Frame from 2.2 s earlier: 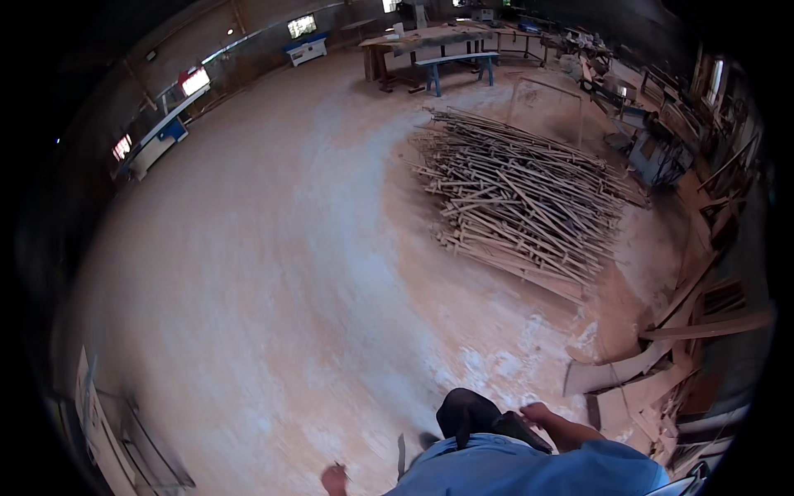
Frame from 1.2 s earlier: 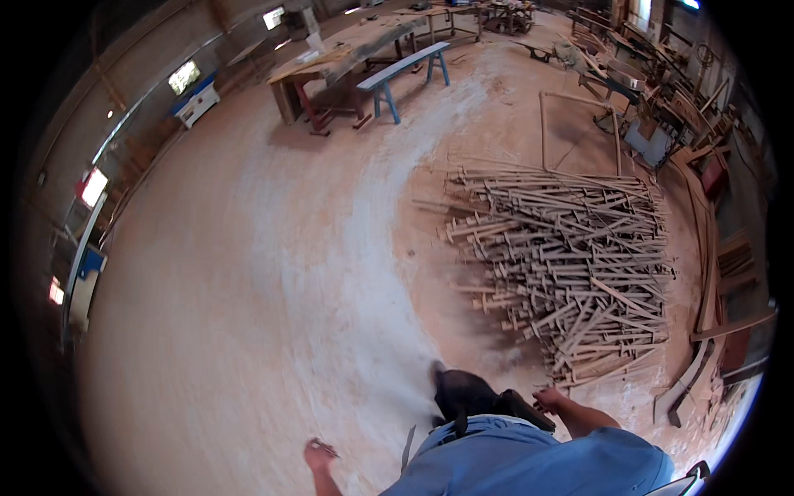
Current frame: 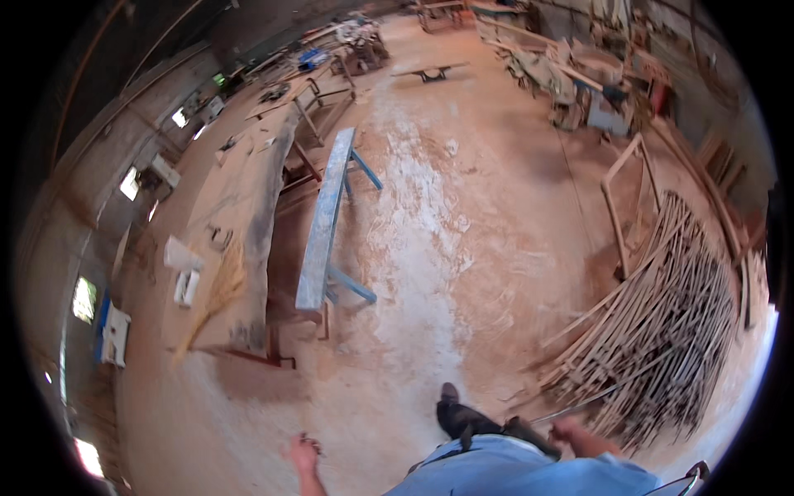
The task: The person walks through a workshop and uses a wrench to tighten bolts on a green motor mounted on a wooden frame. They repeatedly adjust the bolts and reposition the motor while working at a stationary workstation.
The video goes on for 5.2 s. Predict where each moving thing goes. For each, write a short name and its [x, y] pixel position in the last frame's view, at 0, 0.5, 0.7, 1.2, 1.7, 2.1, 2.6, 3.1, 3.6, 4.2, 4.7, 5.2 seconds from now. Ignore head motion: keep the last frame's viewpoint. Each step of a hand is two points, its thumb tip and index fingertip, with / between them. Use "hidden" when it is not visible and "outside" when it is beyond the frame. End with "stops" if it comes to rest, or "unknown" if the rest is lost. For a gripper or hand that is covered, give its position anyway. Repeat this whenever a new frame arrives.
short dark metal boring bit: [311, 444] hidden hidden hidden hidden [354, 66] [354, 46] [344, 40] [327, 50] hidden hidden hidden
left hand: [310, 441]/[308, 432] [351, 354]/[348, 355] [334, 251]/[332, 253] [350, 165]/[351, 168] [353, 110]/[352, 113] [354, 66]/[355, 66] [353, 46]/[354, 46] [342, 40]/[341, 40] [325, 50]/[324, 51] [305, 53]/[305, 54] [300, 77]/[300, 78] [277, 76]/[276, 77]
right hand: [551, 423]/[552, 427] [496, 261]/[492, 270] [495, 252]/[491, 256] [457, 132]/[455, 136] [429, 99]/[429, 102] [421, 76]/[419, 78] [405, 61]/[404, 63] [396, 53]/[396, 55] [352, 41]/[353, 43] [321, 58]/[322, 59] [319, 60]/[320, 62] [310, 68]/[311, 69]

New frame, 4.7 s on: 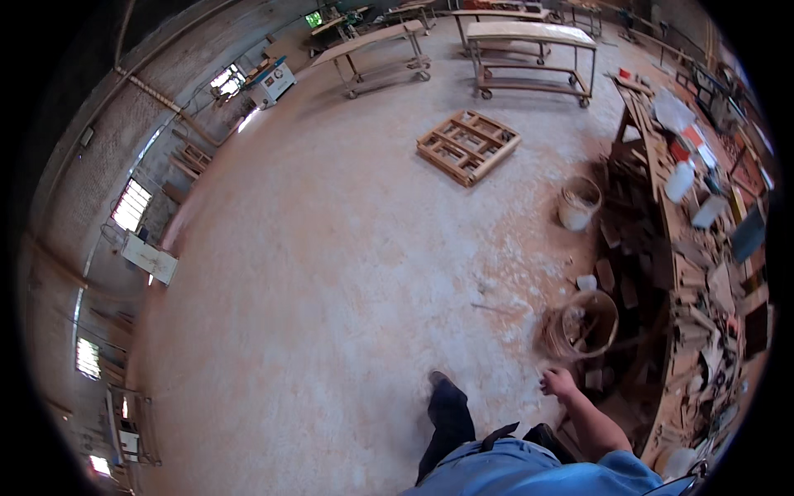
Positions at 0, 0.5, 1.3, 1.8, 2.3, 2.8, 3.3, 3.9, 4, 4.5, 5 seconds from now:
left hand: outside [310, 265]/[309, 269] [284, 187]/[286, 188] [280, 159]/[280, 161] [276, 123]/[276, 125] [278, 108]/[278, 109] [278, 90]/[278, 90] [295, 76]/[294, 78] [298, 74]/[297, 76] [314, 51]/[314, 52] [321, 51]/[319, 52]
right hand: [545, 372]/[541, 377] [482, 293]/[485, 301] [368, 142]/[369, 146] [341, 99]/[343, 102] [327, 91]/[328, 93] [310, 71]/[311, 74] [310, 64]/[311, 67] [325, 49]/[326, 51] [329, 49]/[329, 51] [338, 50]/[338, 51] [351, 32]/[351, 33]

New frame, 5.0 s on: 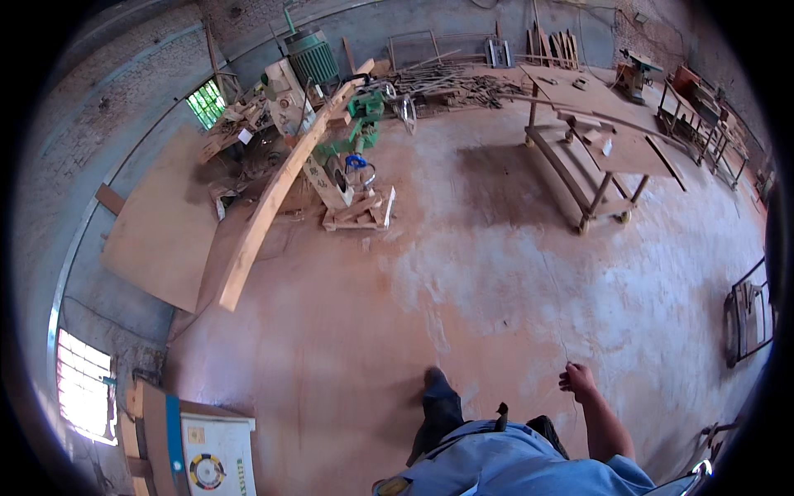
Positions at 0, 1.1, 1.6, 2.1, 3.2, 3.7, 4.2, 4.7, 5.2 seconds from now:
metal chuck key with string loop: hidden hidden hidden hidden [313, 56] [308, 65] [303, 55] [311, 59] [317, 72]
short dark metal boring bit: hidden [354, 176] [347, 161] [399, 189] hidden [454, 141] [425, 142] [437, 131] [422, 115]
left hand: [393, 477]/[391, 484] [354, 169]/[354, 170] [345, 152]/[346, 154] [392, 171]/[392, 178] [462, 136]/[465, 135] [440, 127]/[442, 131] [413, 126]/[413, 133] [423, 114]/[424, 123] [410, 101]/[412, 103]
right hand: [566, 370]/[562, 375] [430, 82]/[431, 89] [365, 68]/[364, 73] [329, 72]/[327, 75] [309, 50]/[308, 52] [302, 58]/[302, 59] [306, 54]/[306, 60] [314, 57]/[311, 61] [312, 70]/[316, 73]

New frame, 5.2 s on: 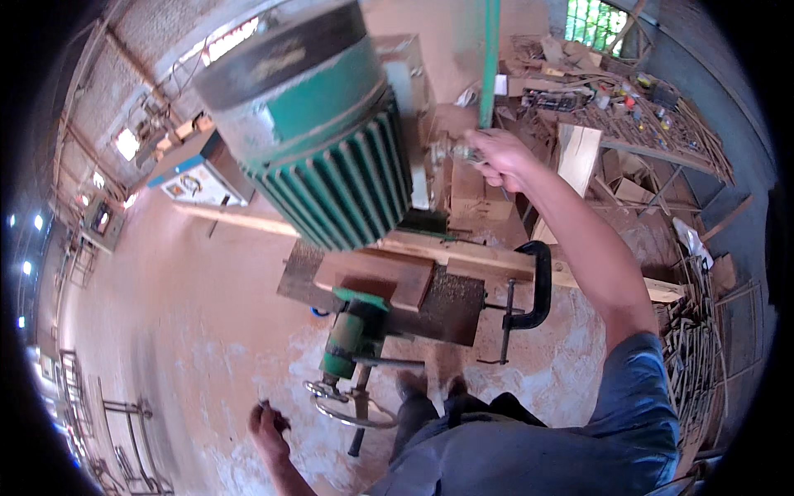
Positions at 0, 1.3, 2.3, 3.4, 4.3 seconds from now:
metal chuck key with string loop: [473, 151] [433, 276] [381, 245] [385, 252] hidden
short dark metal boring bit: [275, 417] hidden hidden [308, 279] [308, 279]
left hand: [267, 406]/[273, 410] [305, 267]/[300, 270] [348, 245]/[351, 239] [366, 254]/[360, 246] [369, 250]/[370, 247]
right hand: [466, 133]/[469, 148] [439, 273]/[429, 267] [382, 230]/[377, 238] [376, 228]/[380, 225] [386, 229]/[386, 220]

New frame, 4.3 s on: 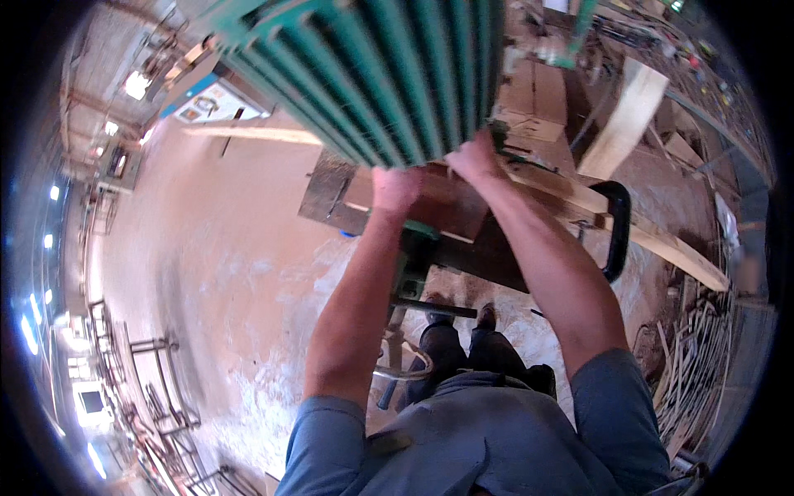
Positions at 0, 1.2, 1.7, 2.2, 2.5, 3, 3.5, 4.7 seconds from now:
metal chuck key with string loop: hidden hidden [442, 134] [452, 144] [446, 138] [440, 144] stops
left hand: [416, 163]/[417, 159] [418, 144]/[403, 129] [413, 158]/[398, 144] [406, 155]/[399, 140] [404, 151]/[399, 138] [402, 155]/[400, 143] [407, 158]/[395, 137] [410, 148]/[406, 139]
right hand: [442, 138]/[442, 128] [431, 113]/[430, 112] [442, 140]/[434, 134] [452, 143]/[449, 151] [438, 135]/[442, 144] [432, 149]/[429, 154] [442, 142]/[438, 130] [428, 136]/[435, 145]

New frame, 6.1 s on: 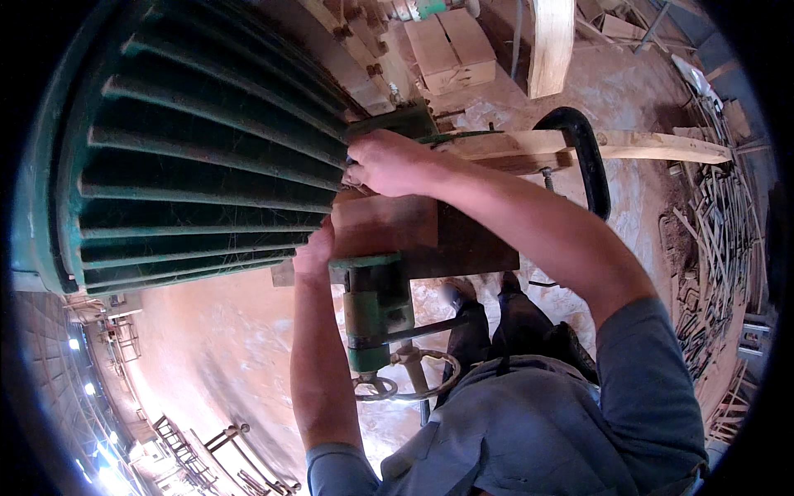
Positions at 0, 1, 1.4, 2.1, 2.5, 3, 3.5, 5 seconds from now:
metal chuck key with string loop: [350, 171] [348, 174] [344, 165] [346, 165] [379, 163] [456, 211] [399, 454] [357, 480]
thin steel twist drill bit: hidden hidden hidden hidden hidden [278, 353] [367, 478] outside
left hand: [332, 195]/[319, 182] [325, 192]/[324, 181] [329, 195]/[323, 183] [329, 192]/[319, 175] [313, 182]/[308, 172] [261, 363]/[257, 353] [360, 481]/[358, 483] outside
right hand: [351, 170]/[350, 161] [339, 170]/[346, 183] [348, 180]/[353, 178] [355, 168]/[342, 155] [375, 172]/[378, 189] [456, 223]/[457, 237] [402, 459]/[427, 454] [355, 479]/[363, 481]

